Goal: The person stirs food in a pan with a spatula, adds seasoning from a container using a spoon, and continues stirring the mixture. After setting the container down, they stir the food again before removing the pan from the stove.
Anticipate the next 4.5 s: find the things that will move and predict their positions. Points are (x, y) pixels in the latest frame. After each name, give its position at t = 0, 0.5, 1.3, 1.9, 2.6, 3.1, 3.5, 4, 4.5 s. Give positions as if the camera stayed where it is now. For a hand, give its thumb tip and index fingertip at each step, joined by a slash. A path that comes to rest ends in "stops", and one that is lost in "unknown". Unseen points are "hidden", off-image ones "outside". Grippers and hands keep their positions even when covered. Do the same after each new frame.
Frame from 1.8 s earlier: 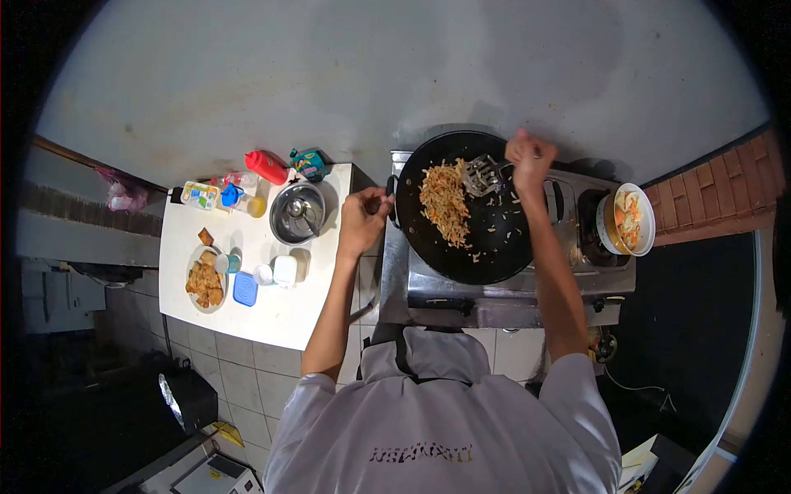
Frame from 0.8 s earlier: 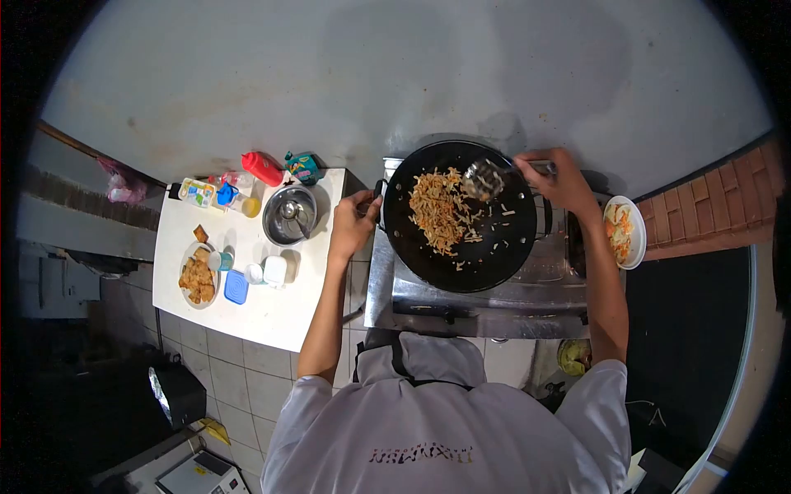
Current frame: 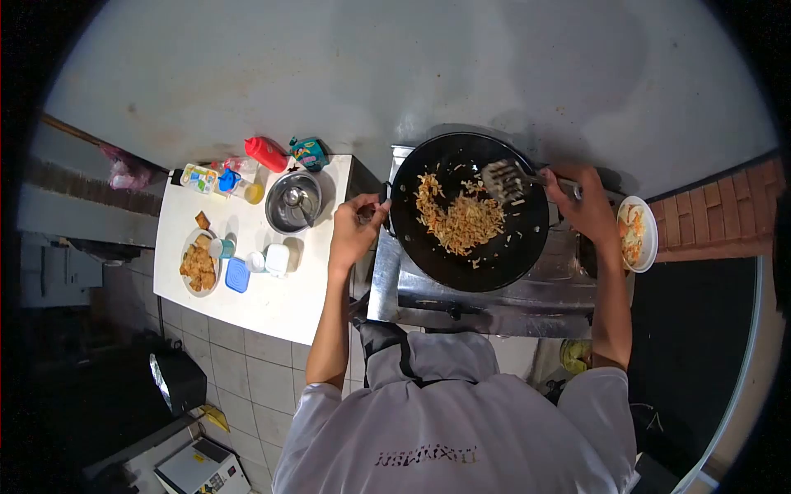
metal slotted spatula: (517, 180) (482, 209) (475, 205) (467, 235) (434, 220) (442, 198) (445, 185) (478, 196) (538, 210)
right hand: (550, 173)/(553, 166) (509, 186)/(523, 193) (509, 186)/(518, 192) (478, 253)/(481, 237) (446, 224)/(453, 224) (471, 181)/(473, 194) (456, 161)/(465, 163) (495, 202)/(489, 189) (554, 198)/(556, 201)

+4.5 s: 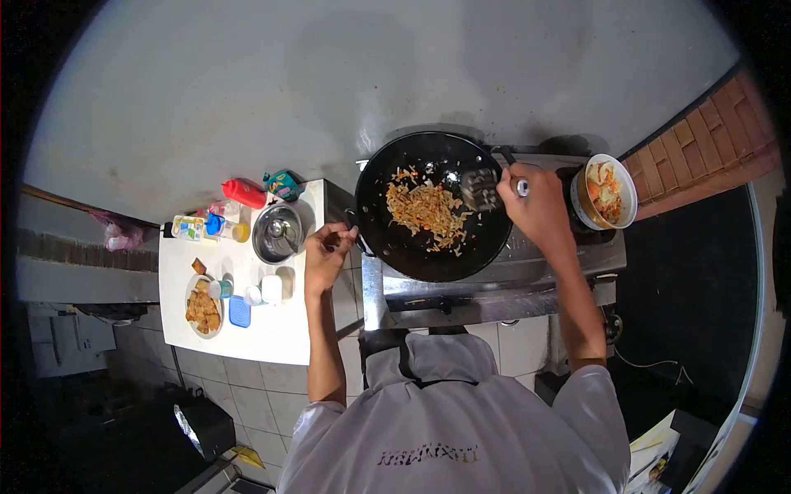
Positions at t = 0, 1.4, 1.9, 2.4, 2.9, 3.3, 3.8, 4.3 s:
metal slotted spatula: (487, 189) (462, 209) (464, 174) (479, 162) (449, 180) (460, 198) (471, 222) (475, 221)
left hand: (356, 229)/(350, 227) (367, 241)/(351, 231) (366, 236)/(349, 231) (353, 231)/(344, 221) (351, 249)/(348, 229) (351, 234)/(345, 233) stops
right hand: (499, 173)/(504, 176) (478, 178)/(494, 190) (468, 158)/(474, 152) (476, 160)/(482, 156) (460, 180)/(466, 176) (461, 170)/(473, 170) (461, 178)/(476, 177) (476, 173)/(489, 177)

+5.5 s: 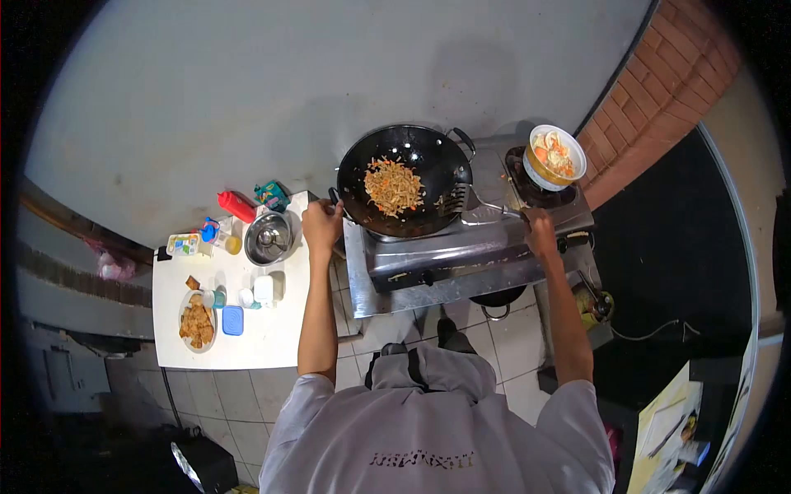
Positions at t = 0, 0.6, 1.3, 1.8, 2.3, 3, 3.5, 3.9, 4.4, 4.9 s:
clear seasoning container with white lid: (265, 289) (265, 289) (265, 289) (268, 291) (281, 296) (244, 273) (286, 275) (314, 264) (358, 242) (364, 234)
small white plastic spoon: hidden hidden hidden hidden hidden (255, 274) (298, 272) (324, 264) (360, 240) (367, 239)
left hand: (342, 201)/(332, 205) (336, 258)/(323, 253) (271, 320)/(266, 316) (268, 306)/(273, 305) (270, 303)/(279, 311) (236, 278)/(244, 280) (275, 287)/(281, 276) (308, 275)/(308, 272) (350, 256)/(349, 256) (353, 247)/(357, 248)
right hand: (528, 219)/(524, 207) (512, 233)/(517, 220) (283, 300)/(287, 301) (275, 283)/(278, 275) (301, 289)/(309, 293) (262, 258)/(267, 248) (285, 274)/(284, 260) (339, 264)/(332, 254) (370, 229)/(369, 224) (382, 223)/(378, 216)

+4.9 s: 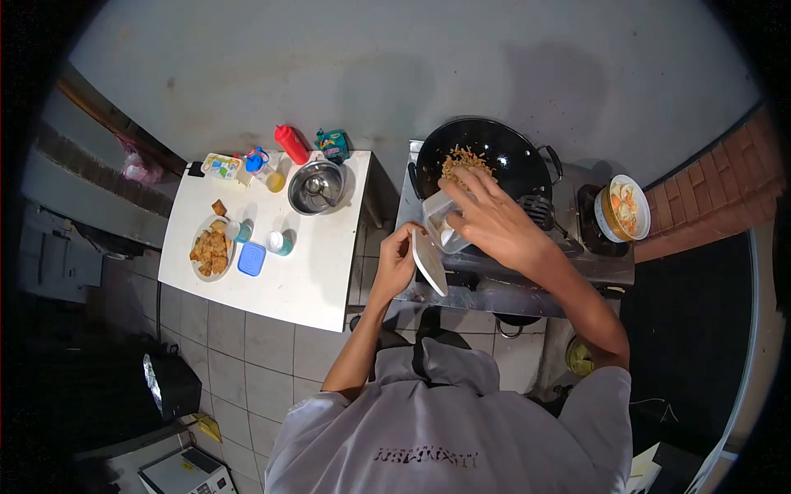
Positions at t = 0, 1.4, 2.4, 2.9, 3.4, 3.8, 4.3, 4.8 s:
clear seasoning container with white lid: (442, 227) (445, 221) (439, 231) (430, 237) (417, 241) (401, 240) (415, 240) (404, 239)
small white plastic spoon: (447, 235) (445, 227) (435, 233) (439, 226) (490, 163) (484, 151) (502, 138) (410, 236)
left hand: (423, 235)/(427, 237) (424, 239)/(430, 240) (420, 245)/(424, 246) (408, 248)/(409, 253) (394, 257)/(397, 252) (389, 267)/(371, 251) (396, 262)/(384, 247) (389, 258)/(389, 256)
right hand: (468, 224)/(466, 215) (458, 233)/(460, 233) (447, 224)/(443, 223) (452, 211)/(451, 219) (502, 149)/(501, 154) (494, 136)/(496, 140) (510, 137)/(511, 132) (437, 240)/(430, 230)

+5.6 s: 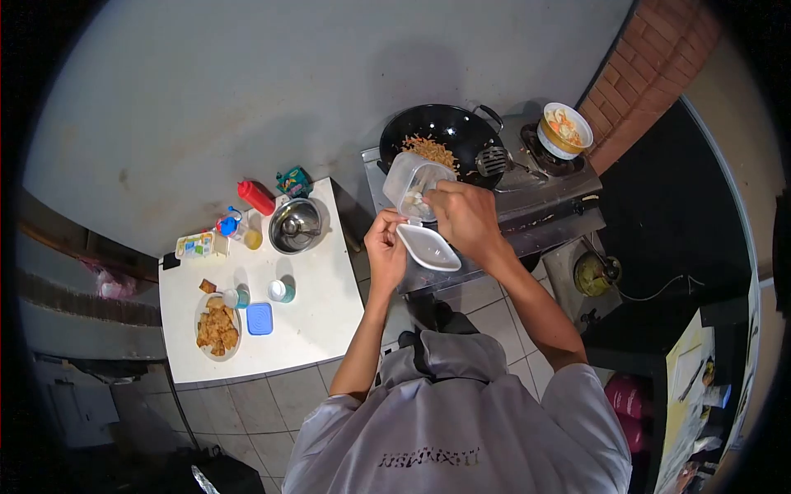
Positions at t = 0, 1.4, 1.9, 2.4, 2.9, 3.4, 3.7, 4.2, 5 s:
clear seasoning container with white lid: (418, 193) (332, 272) (326, 284) (321, 285) (321, 284) (311, 287) (310, 288) (313, 282) (313, 282)
small white plastic spoon: (418, 199) (460, 131) (422, 86) (326, 257) (331, 252) (329, 257) (318, 272) hidden hidden
left hand: (407, 221)/(405, 220) (327, 285)/(329, 278) (314, 302)/(321, 297) (322, 299)/(316, 303) (321, 298)/(322, 300) (311, 302)/(311, 301) (311, 303)/(310, 301) (298, 298)/(291, 297) (389, 172)/(383, 179)
right hand: (435, 199)/(433, 196) (468, 118)/(476, 123) (429, 81)/(428, 82) (323, 244)/(325, 245) (335, 245)/(333, 249) (329, 253)/(328, 256) (319, 262)/(315, 263) (370, 256)/(363, 249) (535, 159)/(533, 147)

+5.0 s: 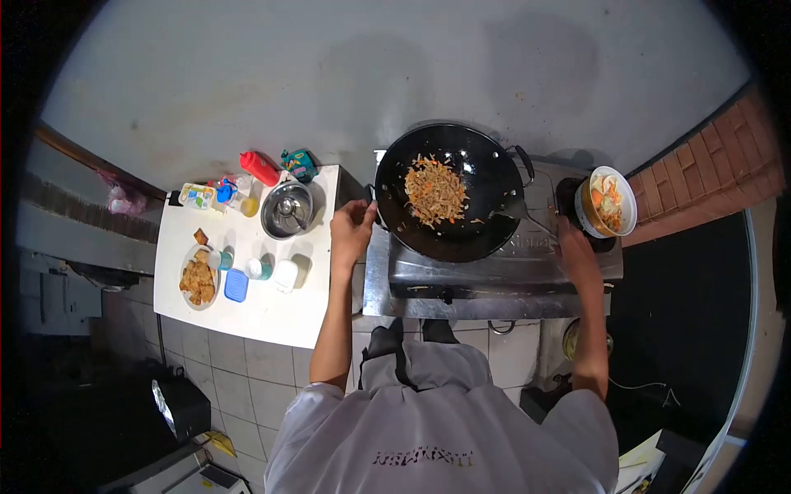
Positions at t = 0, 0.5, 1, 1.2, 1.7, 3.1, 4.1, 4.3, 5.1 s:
metal slotted spatula: (524, 214) (504, 189) (489, 196) (460, 170) (461, 172) (447, 163) (464, 188) (460, 173) (443, 177)
right hand: (553, 236)/(558, 221) (535, 173)/(542, 169) (516, 162)/(526, 175) (477, 145)/(481, 161) (478, 161)/(484, 163) (457, 111)/(468, 139) (507, 129)/(494, 160) (529, 121)/(507, 151) (470, 106)/(469, 143)

